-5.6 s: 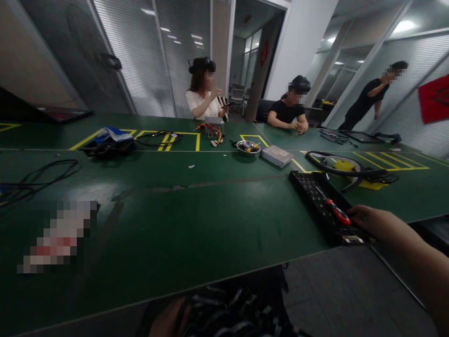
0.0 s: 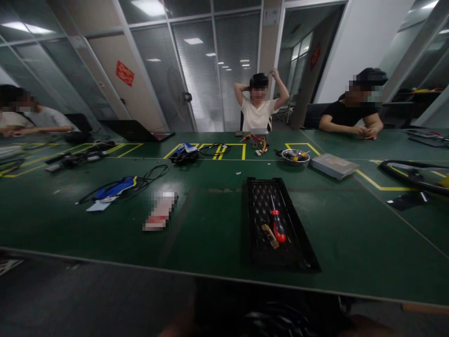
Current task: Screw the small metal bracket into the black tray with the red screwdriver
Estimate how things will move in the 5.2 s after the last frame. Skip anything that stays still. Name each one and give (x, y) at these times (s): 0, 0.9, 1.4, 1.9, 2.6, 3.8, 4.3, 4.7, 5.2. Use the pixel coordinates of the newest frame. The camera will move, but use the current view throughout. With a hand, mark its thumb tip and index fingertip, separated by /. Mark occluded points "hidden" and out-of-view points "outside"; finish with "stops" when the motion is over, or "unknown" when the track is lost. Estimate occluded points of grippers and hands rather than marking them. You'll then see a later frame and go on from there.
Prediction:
small gold metal bracket: (270, 236) (270, 236) (270, 236) (270, 236) (271, 236) (261, 215) (261, 215) (265, 216) (263, 252)
left hand: (203, 318)/(204, 293) (211, 282)/(211, 277) (220, 285)/(224, 282) (227, 316)/(238, 320) (267, 235)/(272, 228) (261, 218)/(263, 207) (263, 217)/(264, 212) (263, 209)/(265, 197) (260, 199)/(263, 197)

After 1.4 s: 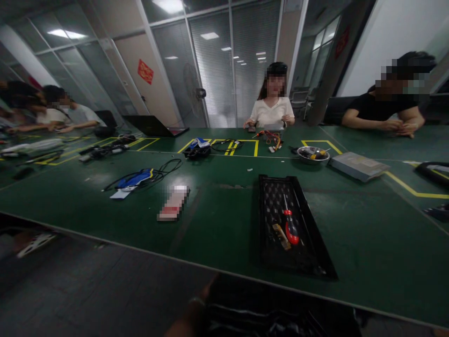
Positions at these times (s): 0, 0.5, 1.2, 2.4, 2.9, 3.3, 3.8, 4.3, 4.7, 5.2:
small gold metal bracket: (281, 236) (281, 236) (282, 237) (272, 214) (272, 213) (276, 214) (273, 249) (273, 249) (273, 249) (272, 245)
left hand: (227, 280)/(232, 277) (234, 313)/(245, 319) (278, 235)/(284, 229) (272, 217)/(275, 206) (275, 217)/(276, 211) (276, 208)/(278, 196) (272, 197)/(276, 196) (273, 199)/(276, 197) stops

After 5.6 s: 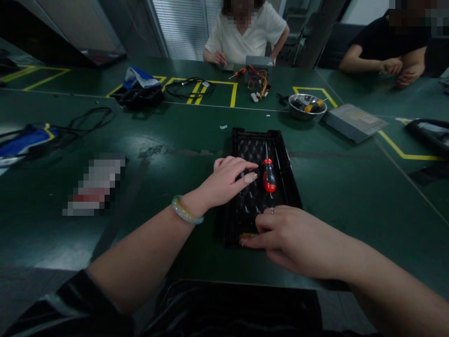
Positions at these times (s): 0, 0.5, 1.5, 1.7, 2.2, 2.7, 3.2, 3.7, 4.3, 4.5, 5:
left hand: (256, 175)/(259, 169) (256, 176)/(259, 170) (255, 177)/(259, 171) (255, 177)/(259, 171) (247, 181)/(249, 183) (245, 192)/(242, 193) (254, 180)/(254, 181) (264, 194)/(265, 196) (265, 196)/(269, 190) (264, 199)/(268, 194) (251, 214)/(254, 211)
right hand: (266, 248)/(243, 245) (270, 248)/(244, 245) (267, 238)/(262, 239) (269, 238)/(266, 241) (277, 195)/(273, 195) (270, 196)/(266, 195) (264, 194)/(260, 190) (270, 185)/(266, 191) (267, 192)/(265, 196) (265, 195)/(263, 198) (260, 215)/(254, 214)

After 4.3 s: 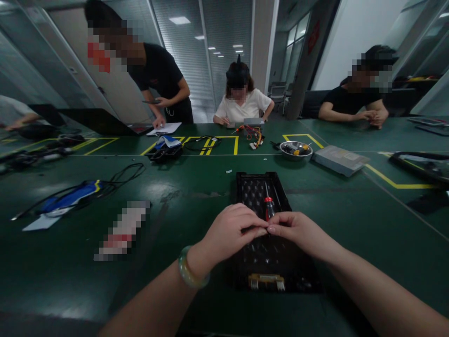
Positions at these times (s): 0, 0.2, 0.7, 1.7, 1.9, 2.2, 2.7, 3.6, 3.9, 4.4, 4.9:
left hand: (266, 233)/(269, 227) (265, 235)/(269, 231) (256, 251)/(259, 248) (252, 255)/(248, 254) (251, 246)/(248, 245) (257, 242)/(252, 244) (262, 227)/(263, 230) (248, 204)/(253, 199) (250, 207)/(254, 201) stops
right hand: (267, 229)/(267, 233) (266, 232)/(266, 235) (264, 251)/(259, 251) (264, 248)/(262, 250) (266, 246)/(263, 246) (264, 244)/(262, 243) (269, 233)/(267, 226) (257, 268)/(250, 265) (251, 272)/(247, 273) (250, 272)/(246, 277) (250, 269)/(246, 272)

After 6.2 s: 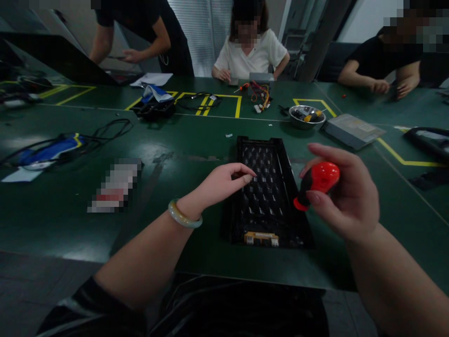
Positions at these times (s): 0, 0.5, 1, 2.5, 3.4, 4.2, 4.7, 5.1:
red and black screwdriver: hidden (332, 172) (301, 197) (305, 193) (304, 197) (304, 202) (313, 207) (304, 197)
left hand: (251, 179)/(255, 177) (244, 219)/(248, 228) (244, 222)/(248, 230) stops

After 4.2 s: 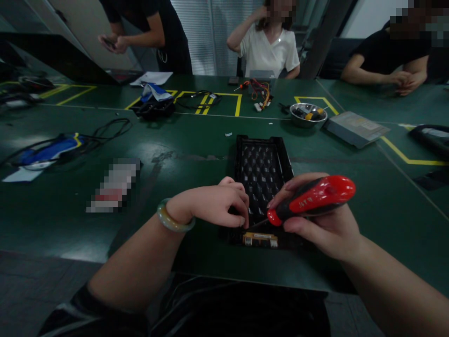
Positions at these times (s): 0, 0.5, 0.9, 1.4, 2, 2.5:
red and black screwdriver: (304, 203) (312, 209) (304, 198) (307, 207) (304, 199) (303, 196)
right hand: (283, 228)/(288, 191) (297, 229)/(289, 184) (292, 219)/(282, 179) (283, 246)/(281, 197) (279, 227)/(281, 180) (281, 220)/(284, 171)

